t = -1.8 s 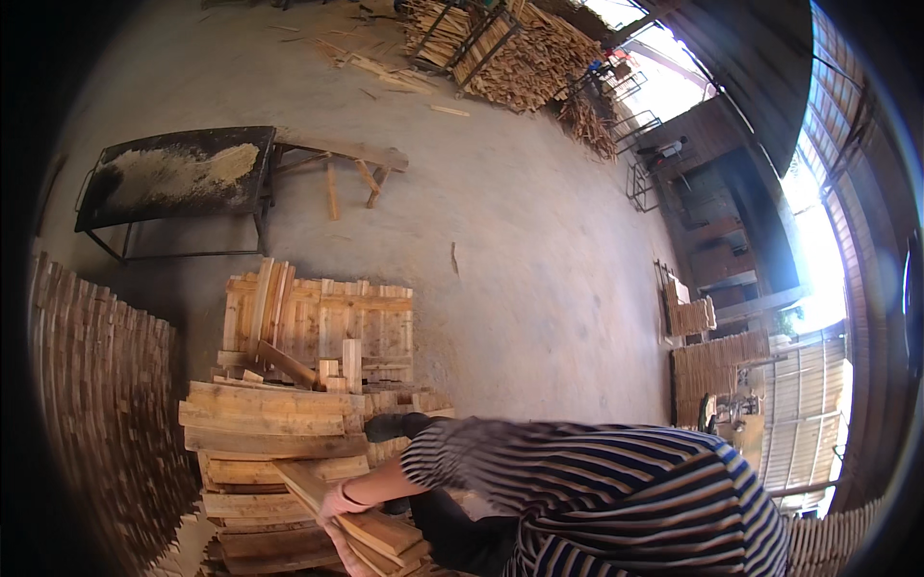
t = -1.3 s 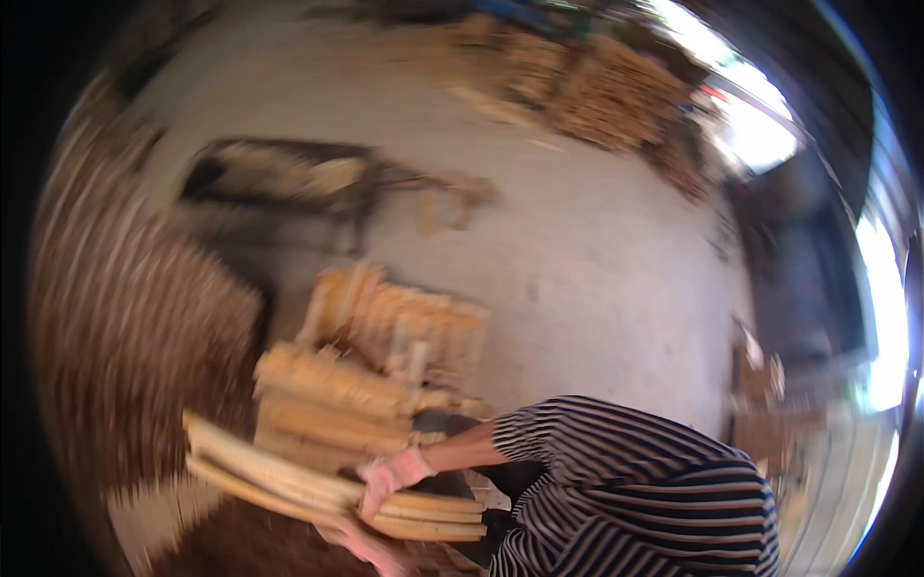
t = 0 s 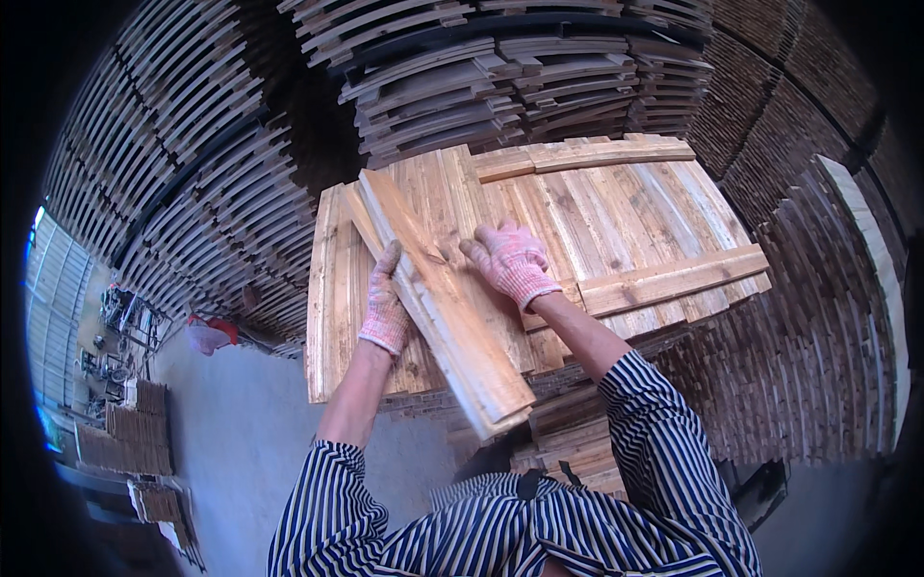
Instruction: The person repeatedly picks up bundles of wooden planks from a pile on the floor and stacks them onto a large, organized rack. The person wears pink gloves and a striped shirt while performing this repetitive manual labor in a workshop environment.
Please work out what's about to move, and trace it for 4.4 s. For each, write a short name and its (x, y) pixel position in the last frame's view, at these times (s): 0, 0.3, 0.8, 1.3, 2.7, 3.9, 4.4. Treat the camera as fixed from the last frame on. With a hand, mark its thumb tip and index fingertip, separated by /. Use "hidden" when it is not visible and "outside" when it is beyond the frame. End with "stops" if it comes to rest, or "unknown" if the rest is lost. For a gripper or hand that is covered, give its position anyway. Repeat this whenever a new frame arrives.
bundle of wooden planks: (433, 300) (458, 266) (472, 257) (488, 242) (660, 198) stops
left hand: (393, 248)/(419, 245) (425, 219)/(450, 220) (433, 196)/(461, 200) (471, 184)/(494, 196) (558, 451)/(575, 428) (590, 477)/(582, 462) (595, 467)/(585, 468)
right hand: (455, 253)/(479, 226) (455, 252)/(489, 214) (468, 234)/(500, 211) (532, 223)/(548, 201) (713, 357)/(712, 347) (600, 487)/(593, 492) (605, 483)/(594, 486)

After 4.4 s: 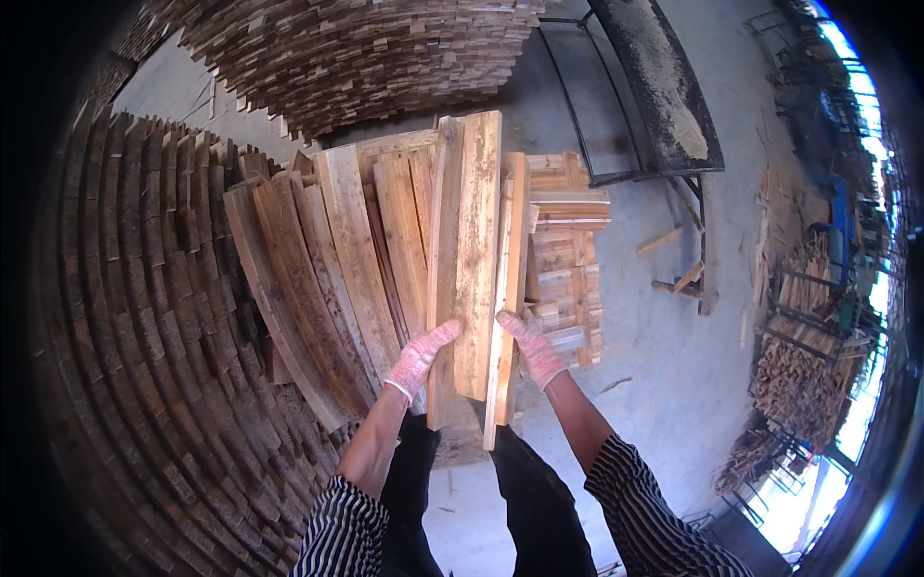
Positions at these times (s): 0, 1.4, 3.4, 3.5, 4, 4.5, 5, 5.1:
bundle of wooden planks: (474, 267) (391, 571) hidden hidden hidden hidden hidden hidden
left hand: (459, 328)/(463, 327) outside/(347, 517) unknown
right hand: (505, 314)/(508, 304) (492, 564)/(465, 417) unknown

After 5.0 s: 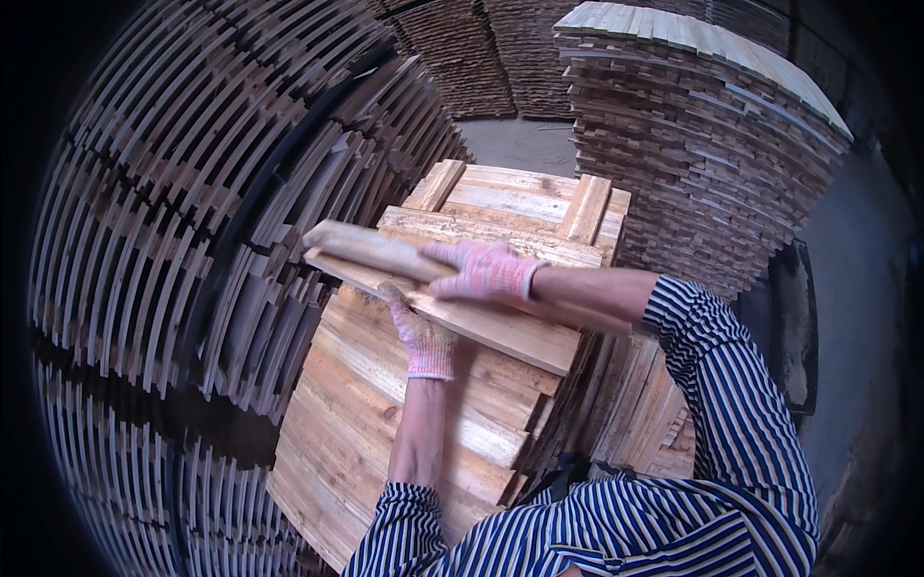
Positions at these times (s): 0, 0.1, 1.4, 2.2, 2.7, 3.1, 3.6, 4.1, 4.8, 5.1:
bundle of wooden planks: (455, 296) (451, 313) (504, 230) stops
bundle of wooden planks: hidden hidden hidden (615, 398) (615, 398) (614, 402) (620, 397) (643, 410) (681, 378) (597, 318)
left hand: (377, 289)/(421, 265) (392, 288)/(431, 262) (524, 293)/(484, 250) (592, 478)/(585, 481) (567, 439)/(574, 447) (581, 447)/(591, 451) (604, 439)/(602, 439) (622, 458)/(605, 455) (670, 458)/(632, 409) (574, 357)/(563, 318)
right hand: (430, 294)/(429, 247) (458, 237)/(454, 203) (537, 154)/(529, 143) (678, 472)/(678, 476) (631, 429)/(641, 426) (614, 409)/(637, 415) (618, 425)/(618, 425) (624, 446)/(614, 451) (661, 438)/(662, 410) (634, 384)/(646, 300)

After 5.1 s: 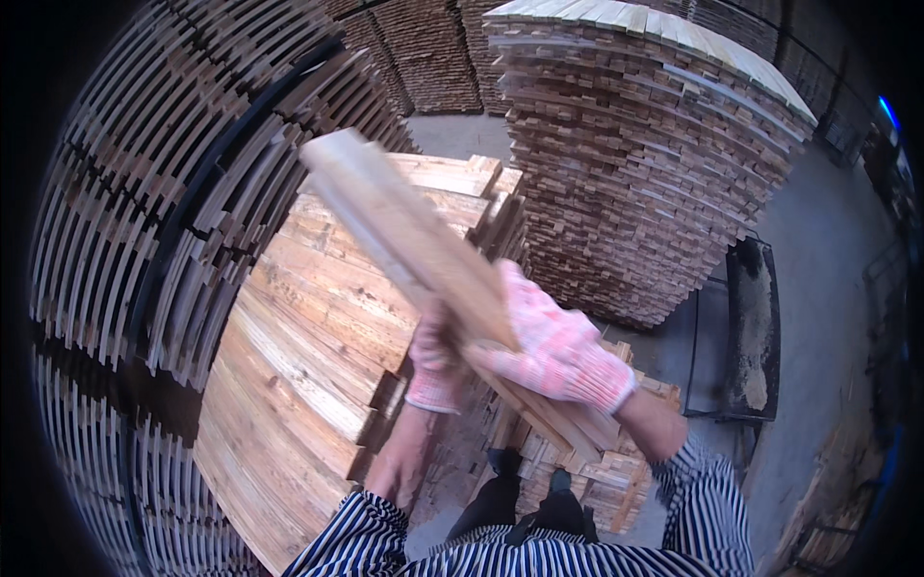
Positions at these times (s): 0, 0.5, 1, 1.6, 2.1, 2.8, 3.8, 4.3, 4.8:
bundle of wooden planks: (440, 281) (384, 272) (376, 265) (376, 267) (346, 255) (375, 260) (264, 382) (289, 469) (301, 468)
wide wooden plank: hidden (393, 162) (428, 150) (423, 154) (412, 161) (437, 156) (408, 170) stops
pale wooden plank: hidden hidden hidden hidden hidden hidden (476, 368) (473, 355) (432, 255)
left hand: (430, 324)/(429, 286) (319, 259)/(359, 240) (323, 253)/(360, 242) (327, 256)/(365, 245) (331, 266)/(366, 253) (325, 243)/(355, 237) (283, 380)/(281, 359) (305, 501)/(269, 463) (318, 507)/(283, 469)
right hand: (473, 353)/(514, 272) (406, 194)/(403, 166) (423, 151)/(421, 149) (409, 151)/(410, 146) (324, 186)/(337, 175) (414, 135)/(437, 132) (481, 313)/(525, 288) (453, 331)/(491, 273) (451, 255)/(410, 247)

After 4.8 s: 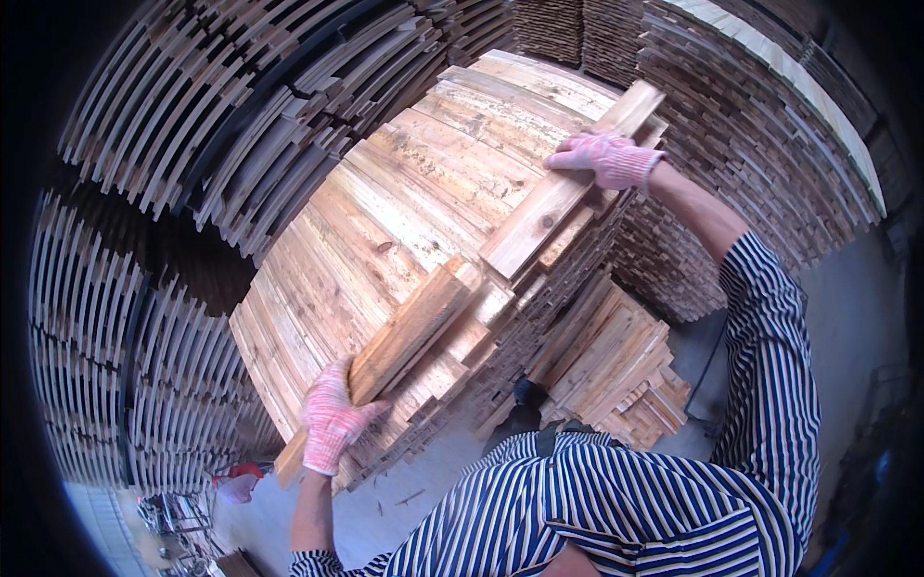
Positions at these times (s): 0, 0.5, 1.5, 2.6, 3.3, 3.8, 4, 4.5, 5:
bundle of wooden planks: (378, 361) (390, 348) (310, 284) (310, 284) (310, 284) (307, 290) (289, 263) (301, 250) (300, 255)
narrow wooden plank: hidden hidden hidden (596, 368) (627, 208) (486, 110) (462, 90) (449, 114) (446, 118)
left hand: (385, 407)/(350, 360) (388, 402)/(351, 356) (427, 354)/(428, 327) (587, 446)/(574, 450) (386, 311)/(351, 280) (326, 299)/(292, 274) (310, 269)/(283, 249) (317, 263)/(291, 246) (310, 272)/(287, 249)
right hand: (586, 183)/(548, 162) (569, 177)/(537, 172) (643, 386)/(665, 368) (593, 350)/(606, 360) (630, 265)/(650, 202) (499, 126)/(466, 101) (469, 95)/(440, 85) (429, 113)/(430, 108) (429, 118)/(426, 112)

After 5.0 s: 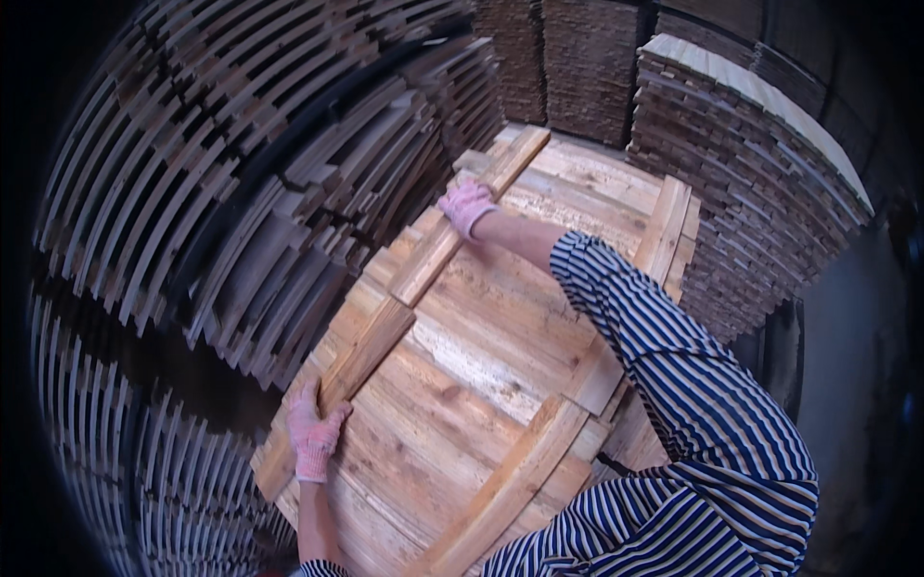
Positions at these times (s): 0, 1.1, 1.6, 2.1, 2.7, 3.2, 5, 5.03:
bundle of wooden planks: (332, 389) (599, 382) hidden hidden hidden hidden hidden hidden
narrow wooden plank: (471, 212) (687, 283) stops
bundle of wooden planks: (667, 427) (667, 427) (667, 427) (664, 433) (662, 432) (663, 429) (732, 413) (736, 404)
left hand: (349, 409)/(314, 381) (638, 511)/(631, 464) (604, 484)/(600, 494) (617, 469)/(619, 476) (628, 481)/(624, 489) (619, 478)/(622, 488) (702, 479)/(675, 455) (706, 475)/(678, 450)
right hand: (456, 214)/(450, 207) (712, 402)/(731, 380) (653, 492)/(665, 486) (661, 441)/(664, 447) (659, 446)/(660, 446) (665, 449)/(664, 450) (724, 469)/(712, 451) (729, 464)/(717, 443)

